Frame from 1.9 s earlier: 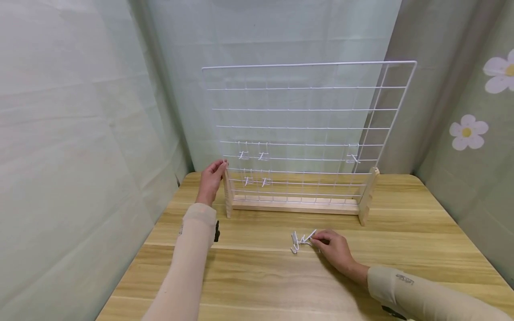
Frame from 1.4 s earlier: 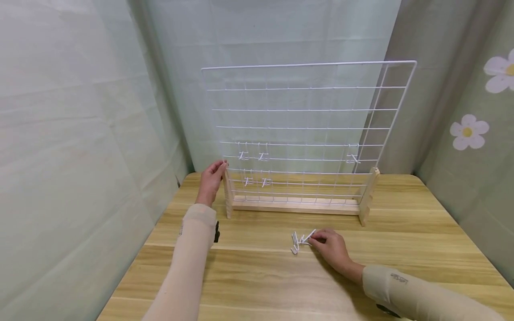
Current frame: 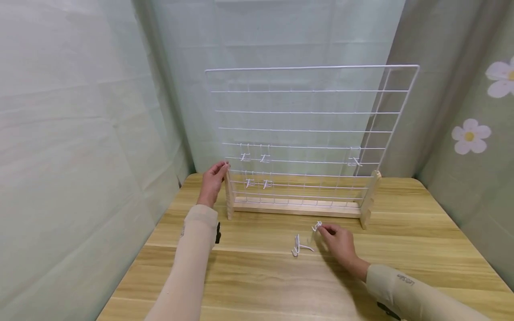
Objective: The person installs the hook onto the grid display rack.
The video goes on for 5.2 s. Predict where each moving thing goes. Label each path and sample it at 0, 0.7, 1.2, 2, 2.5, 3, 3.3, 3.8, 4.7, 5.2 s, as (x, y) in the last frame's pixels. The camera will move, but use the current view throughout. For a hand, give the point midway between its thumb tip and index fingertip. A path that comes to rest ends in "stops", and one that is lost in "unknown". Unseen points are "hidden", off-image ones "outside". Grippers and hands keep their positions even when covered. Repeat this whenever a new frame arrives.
white wire hook: (316, 227) (324, 212) (333, 198) (337, 159) (336, 151) (333, 153) (334, 155) stops
right hand: (311, 229) (316, 215) (325, 200) (329, 164) (328, 156) (326, 159) (324, 162) (313, 175) (304, 195) (302, 212)

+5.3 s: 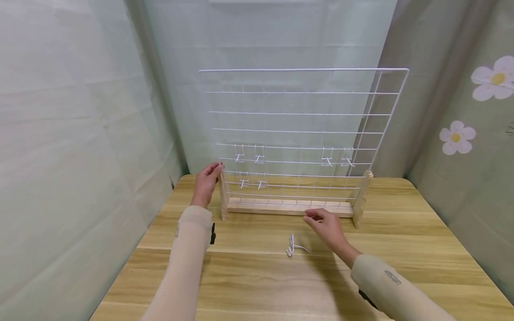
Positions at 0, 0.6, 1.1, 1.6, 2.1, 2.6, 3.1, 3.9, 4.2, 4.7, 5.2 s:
white wire hook: (292, 246) (292, 246) (293, 245) (292, 245) (292, 245) (292, 245) (292, 243) (303, 220) (311, 211) (322, 201) (342, 185)
right hand: (296, 216) (292, 237) (286, 248) (284, 248) (285, 248) (285, 246) (286, 244) (295, 224) (303, 214) (314, 204) (334, 190)

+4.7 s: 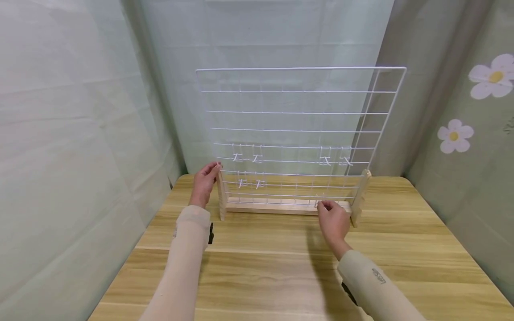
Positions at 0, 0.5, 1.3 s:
white wire hook: (320, 201) (340, 184) (337, 180)
right hand: (313, 203) (332, 189) (330, 186)

